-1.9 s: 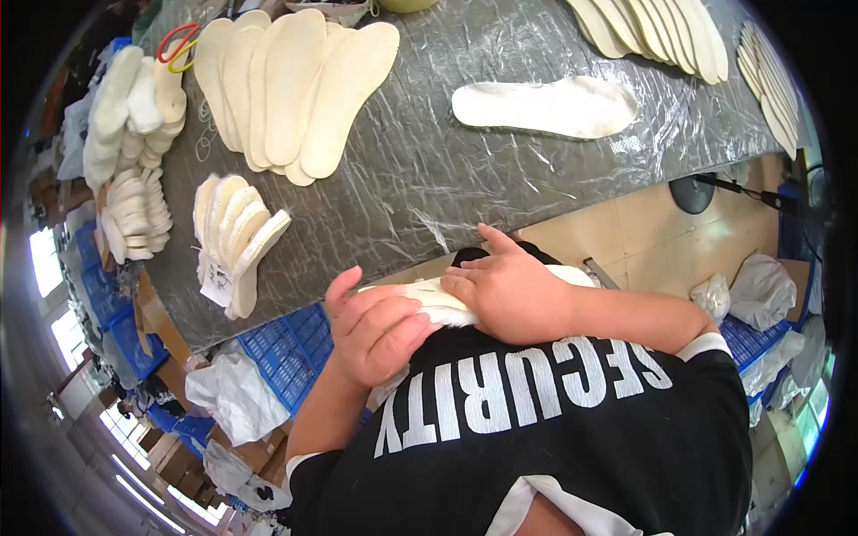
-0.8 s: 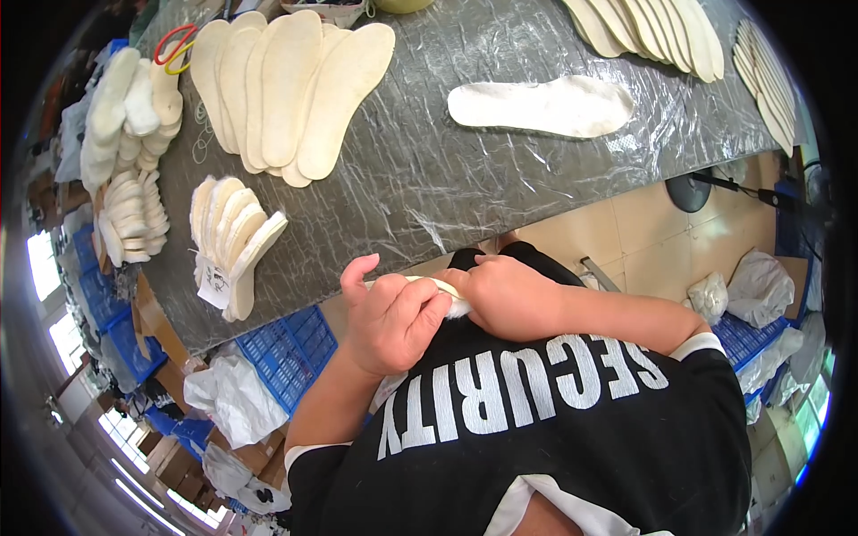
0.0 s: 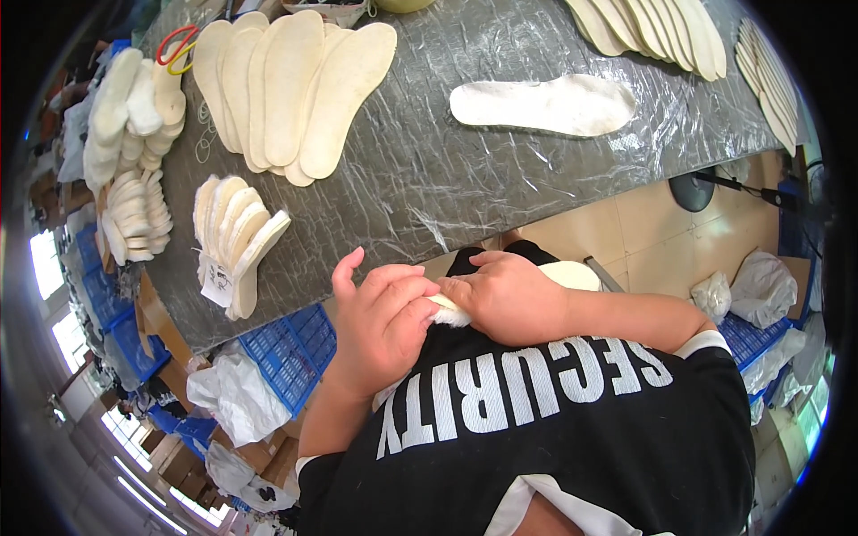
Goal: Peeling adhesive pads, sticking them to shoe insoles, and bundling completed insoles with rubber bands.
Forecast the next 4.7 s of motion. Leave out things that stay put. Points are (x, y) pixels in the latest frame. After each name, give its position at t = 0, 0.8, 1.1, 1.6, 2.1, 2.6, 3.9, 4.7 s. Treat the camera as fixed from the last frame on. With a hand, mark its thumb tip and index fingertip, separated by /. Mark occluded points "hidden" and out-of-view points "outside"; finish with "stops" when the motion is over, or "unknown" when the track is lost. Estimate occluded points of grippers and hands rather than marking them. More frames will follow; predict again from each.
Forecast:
fleece-lined cream insole: (456, 308) (432, 279) (431, 201) (435, 199) (448, 185) (456, 213) (149, 271) (181, 233)
white fleece pad: (543, 105) (543, 105) (543, 105) (543, 105) (543, 105) (543, 105) (543, 105) (526, 140)
left hand: (427, 312)/(424, 314) (398, 288)/(405, 289) (351, 183)/(326, 153) (420, 182)/(421, 197) (425, 204)/(410, 208) (451, 214)/(432, 193) (169, 305)/(169, 309) (444, 141)/(443, 124)
right hand: (472, 311)/(458, 294) (444, 316)/(409, 227) (431, 175)/(401, 153) (442, 163)/(425, 148) (477, 172)/(467, 144) (471, 189)/(468, 178) (441, 170)/(433, 167) (607, 132)/(609, 120)

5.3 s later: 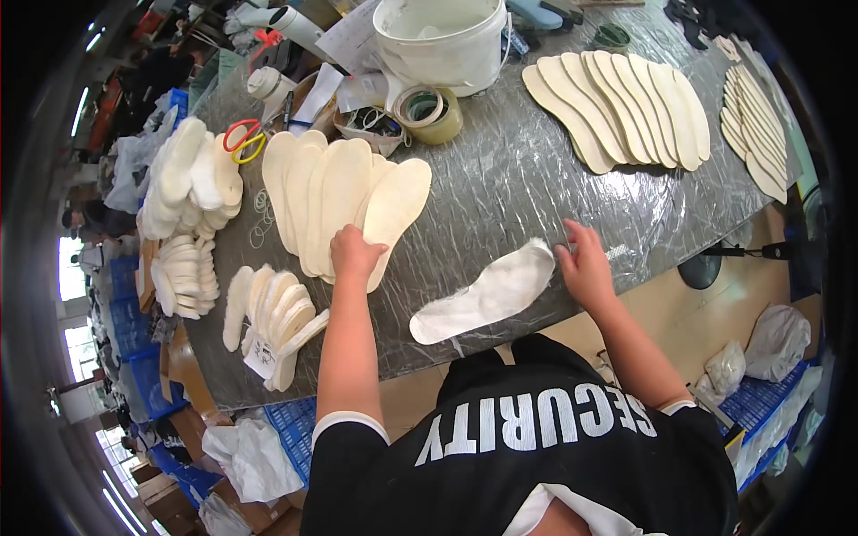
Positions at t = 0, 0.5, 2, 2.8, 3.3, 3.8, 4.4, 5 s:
white fleece pad: (485, 297) (485, 297) (532, 271) (529, 256) (530, 254) (538, 251) (517, 314) (503, 303)
flat cream insole: (391, 214) (423, 242) (511, 291) (523, 285) (523, 285) (525, 285) (531, 284) (448, 262)
left hand: (374, 246)/(360, 239) (388, 272)/(381, 256) (454, 359)/(458, 306) (468, 341)/(469, 306) (466, 337)/(469, 305) (469, 338)/(472, 303) (464, 334)/(472, 302) (370, 255)/(402, 246)
right hand: (565, 248)/(568, 225) (451, 205)/(484, 177) (547, 275)/(536, 261) (548, 272)/(536, 263) (549, 270)/(535, 259) (559, 278)/(551, 269) (537, 302)/(543, 281) (538, 304)/(547, 283)

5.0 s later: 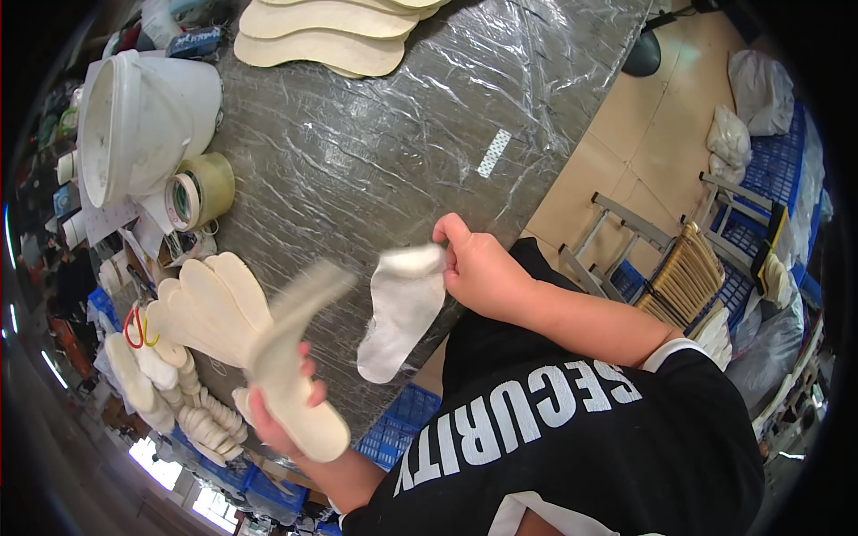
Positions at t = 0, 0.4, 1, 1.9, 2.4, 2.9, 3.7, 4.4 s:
white fleece pad: (402, 308) (409, 291) (437, 262) (402, 227) (394, 269) (388, 310) (388, 310) (356, 346)
flat cream insole: (288, 362) (348, 315) (394, 298) (403, 297) (409, 303) (415, 319) (412, 319) (402, 305)
left hand: (250, 384)/(271, 341) (358, 400)/(321, 354) (399, 372)/(375, 339) (405, 364)/(385, 327) (429, 360)/(401, 322) (398, 350)/(391, 346) (396, 341)/(389, 347) (382, 375)/(370, 367)
right hand: (450, 267)/(442, 238) (459, 257)/(438, 222) (449, 244)/(416, 226) (450, 244)/(421, 226) (459, 313)/(377, 278) (477, 305)/(396, 276) (472, 324)/(395, 292) (405, 378)/(365, 359)

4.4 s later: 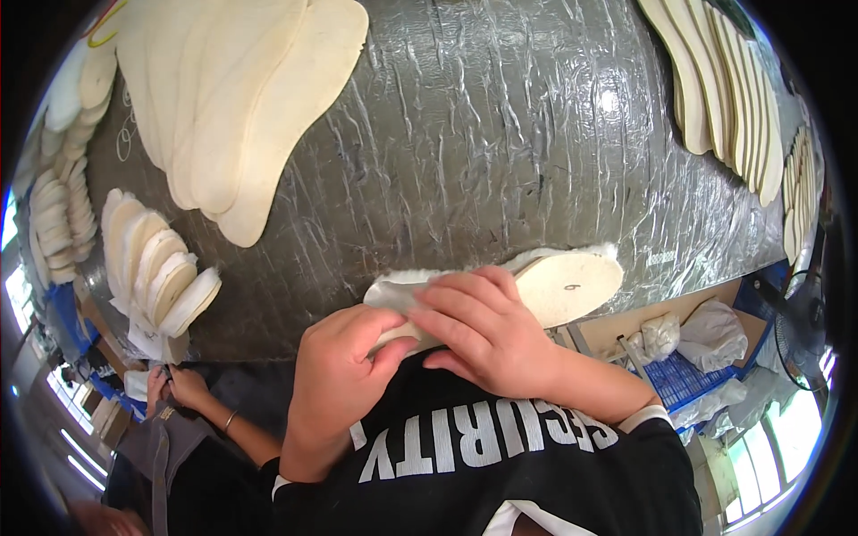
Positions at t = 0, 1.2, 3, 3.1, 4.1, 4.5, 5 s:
white fleece pad: (409, 287) (432, 293) (452, 298) (452, 299) (455, 326) (441, 336) (431, 315)
flat cream insole: (520, 295) (479, 321) (493, 323) (493, 323) (498, 331) (491, 335) (481, 348)
left hand: (402, 340)/(396, 322) (402, 323)/(411, 310) (415, 313)/(433, 314) (415, 313)/(434, 314) (434, 362)/(420, 338) (445, 363)/(428, 323) (397, 373)/(384, 315)
right hand: (434, 363)/(415, 315) (462, 318)/(459, 307) (477, 330)/(485, 316) (478, 329)/(485, 316) (479, 360)/(474, 311) (472, 357)/(469, 327) (458, 335)/(463, 313)

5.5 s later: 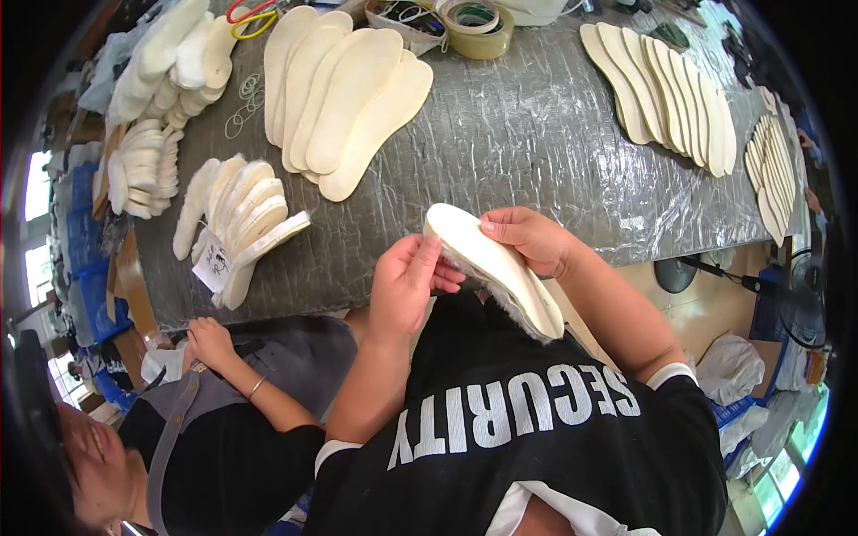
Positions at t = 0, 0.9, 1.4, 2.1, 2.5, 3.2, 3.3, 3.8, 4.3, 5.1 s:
white fleece pad: (485, 281) (522, 312) (513, 316) (524, 300) (580, 313) (543, 238) (501, 210) hidden hidden hidden
flat cream insole: (496, 261) (524, 308) (509, 315) (603, 325) (655, 361) (519, 266) (447, 255) (362, 290) (331, 270) (331, 270)
left hand: (426, 236)/(448, 250) (469, 280)/(469, 273) (452, 294)/(444, 294) (486, 285)/(481, 283) outside outside outside outside outside (240, 527)/(247, 519)
right hand: (479, 225)/(470, 240) (460, 261)/(452, 276) (447, 282)/(446, 291) (522, 302)/(533, 288) (593, 338)/(598, 339) (586, 264)/(595, 259) (555, 236)/(561, 227) (451, 260)/(445, 247) (559, 188)/(568, 178) (553, 186)/(559, 184)

